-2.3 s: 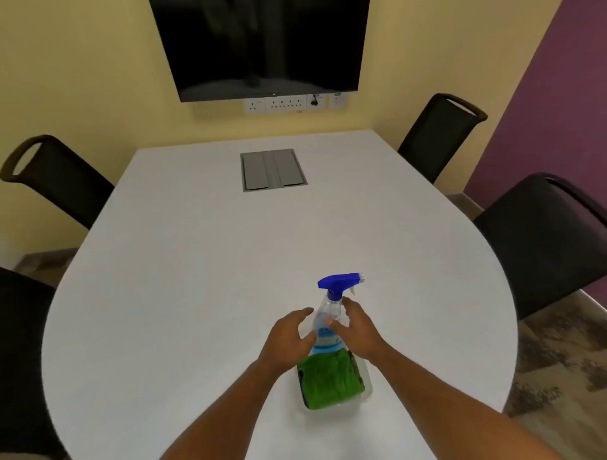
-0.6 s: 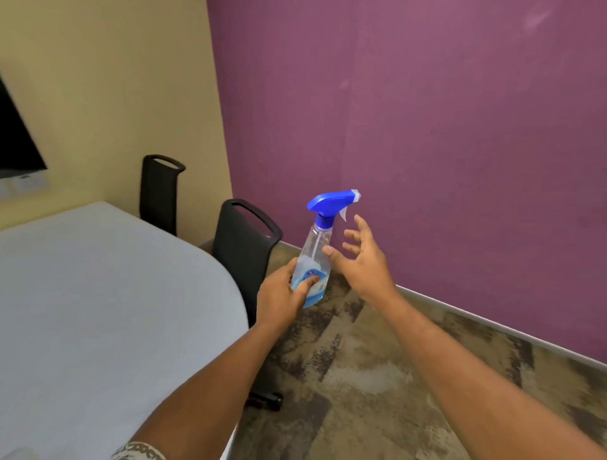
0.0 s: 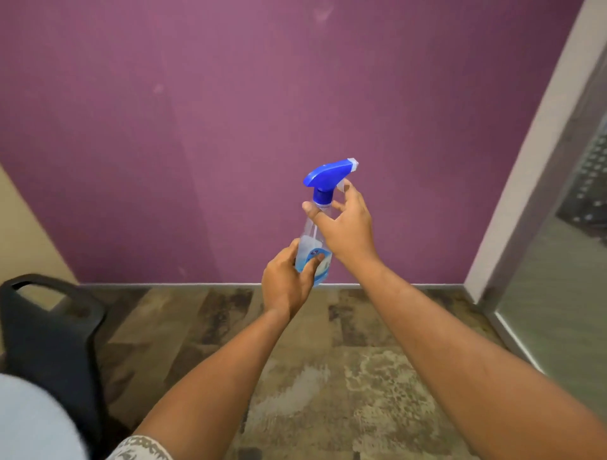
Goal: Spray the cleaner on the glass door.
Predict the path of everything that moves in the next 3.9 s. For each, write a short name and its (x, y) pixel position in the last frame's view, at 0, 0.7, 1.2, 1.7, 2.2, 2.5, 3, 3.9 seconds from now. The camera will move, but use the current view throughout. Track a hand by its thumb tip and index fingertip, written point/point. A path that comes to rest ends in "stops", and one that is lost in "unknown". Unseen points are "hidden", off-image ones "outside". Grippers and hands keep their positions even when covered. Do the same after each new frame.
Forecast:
spray bottle with blue nozzle: (317, 226) (429, 205) (506, 173) (565, 139) outside outside outside outside
left hand: (321, 251)/(310, 246) (432, 225)/(419, 217) (505, 201)/(508, 186) (553, 173)/(562, 159) outside outside outside outside
right hand: (308, 203)/(334, 179) (431, 181)/(445, 171) (508, 149)/(527, 132) (563, 120)/(575, 107) outside outside outside outside

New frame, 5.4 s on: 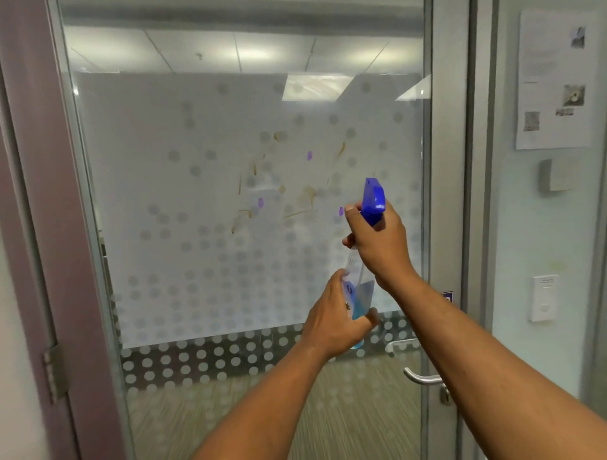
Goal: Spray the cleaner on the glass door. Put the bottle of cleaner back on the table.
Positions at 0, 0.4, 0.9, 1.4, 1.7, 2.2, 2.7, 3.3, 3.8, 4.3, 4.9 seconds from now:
spray bottle with blue nozzle: (361, 266) (326, 291) (292, 348) (344, 396) (338, 399) (468, 437) outside hidden hidden hidden hidden
left hand: (380, 310)/(349, 267) (357, 328)/(327, 303) (321, 397)/(301, 363) outside/(333, 395) outside/(324, 400) outside/(452, 424) outside unknown
right hand: (350, 206)/(355, 208) (305, 244)/(312, 234) (262, 305)/(271, 299) (333, 328)/(338, 325) (315, 351)/(334, 331) outside/(467, 422) outside unknown

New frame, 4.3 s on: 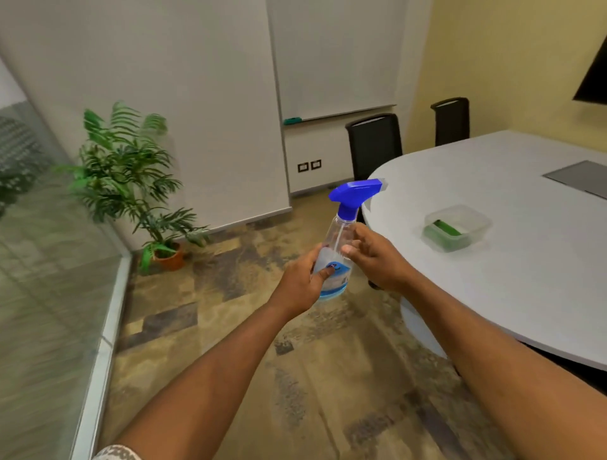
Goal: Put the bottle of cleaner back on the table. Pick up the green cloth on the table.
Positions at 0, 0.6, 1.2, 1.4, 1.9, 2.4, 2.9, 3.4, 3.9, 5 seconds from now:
spray bottle with blue nozzle: (340, 243) (417, 219) (460, 203) (480, 207) (511, 214) (511, 224) (506, 230) stops
green cloth: (446, 231) (446, 231) (446, 231) (446, 231) (446, 231) (446, 231) (446, 231) (446, 231) (441, 227) (452, 199)
left hand: (334, 264)/(327, 245) (403, 230)/(402, 213) (426, 199)/(430, 195) (437, 199)/(444, 195) (449, 199)/(460, 198) (457, 206)/(466, 209) (456, 205)/(465, 209) (460, 209)/(469, 212) (451, 204)/(459, 206) (451, 189)/(453, 190)
right hand: (342, 246)/(335, 234) (419, 213)/(421, 205) (455, 195)/(464, 192) (473, 196)/(484, 196) (504, 203)/(521, 205) (505, 212)/(522, 215) (497, 216)/(513, 222) (482, 212)/(483, 214) (452, 227)/(459, 226) (457, 203)/(461, 206)

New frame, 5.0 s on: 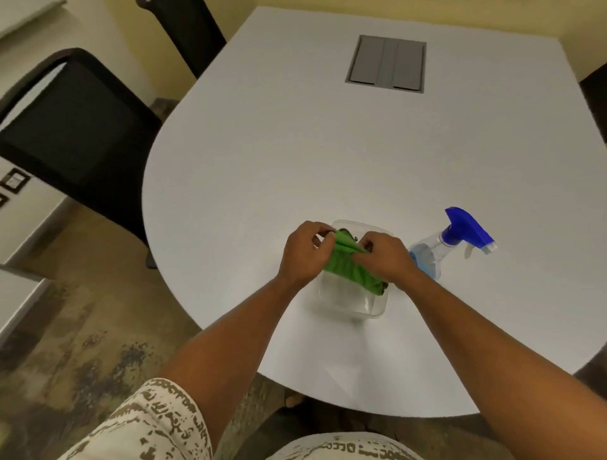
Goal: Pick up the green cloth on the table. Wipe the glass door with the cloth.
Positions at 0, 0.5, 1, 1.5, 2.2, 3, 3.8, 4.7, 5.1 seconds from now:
green cloth: (351, 263) (324, 277) (289, 417) outside outside hidden hidden hidden hidden
left hand: (330, 234)/(333, 233) (307, 263)/(312, 273) (258, 403)/(271, 395) outside outside unknown
right hand: (354, 253)/(358, 251) (325, 270)/(331, 265) (279, 417)/(286, 407) outside outside unknown

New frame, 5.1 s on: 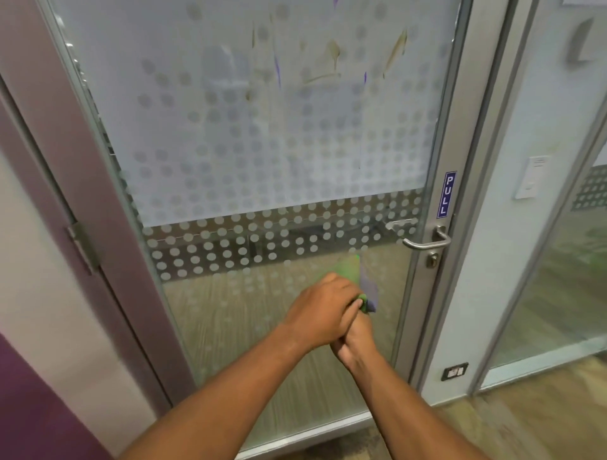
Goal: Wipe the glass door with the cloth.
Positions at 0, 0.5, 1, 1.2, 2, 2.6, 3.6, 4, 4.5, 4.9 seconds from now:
green cloth: (355, 285) (347, 266) (335, 233) (314, 237) (318, 197) (333, 167) (301, 129) (268, 120) (274, 123) (314, 144)
left hand: (360, 301)/(362, 294) (312, 275)/(318, 258) (257, 220)/(270, 196) (261, 219)/(272, 189) (259, 215)/(269, 186) (262, 208)/(271, 175) (229, 133)/(227, 82) (221, 111)/(214, 49) stops
right hand: (337, 300)/(335, 293) (364, 261)/(345, 251) (331, 226)/(333, 221) (301, 226)/(314, 224) (300, 194)/(319, 179) (314, 163)/(331, 149) (279, 132)/(292, 106) (239, 126)/(248, 96) (245, 129)/(258, 105) (293, 146)/(309, 123)

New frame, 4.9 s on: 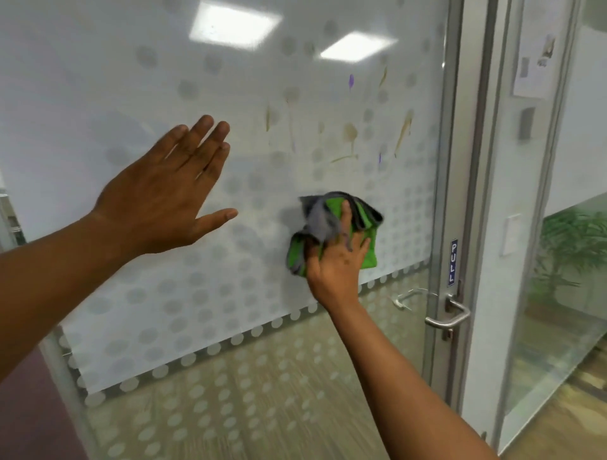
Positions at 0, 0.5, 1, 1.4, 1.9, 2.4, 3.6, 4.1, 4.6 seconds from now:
green cloth: (336, 231) (348, 206) (320, 198) (320, 139) (267, 114) (236, 16) (311, 154) (314, 149) (336, 176)
left hand: (234, 208)/(224, 132) (235, 207)/(223, 131) (235, 197)/(222, 122) (233, 134)/(214, 51) (200, 89)/outside (189, 74)/outside (255, 134)/(230, 54) (273, 132)/(248, 51) (304, 163)/(292, 88)
right hand: (310, 237)/(325, 208) (321, 198)/(340, 185) (284, 195)/(309, 175) (282, 121)/(314, 92) (213, 116)/(226, 65) (173, 14)/outside (274, 151)/(290, 112) (278, 141)/(296, 104) (307, 166)/(331, 131)

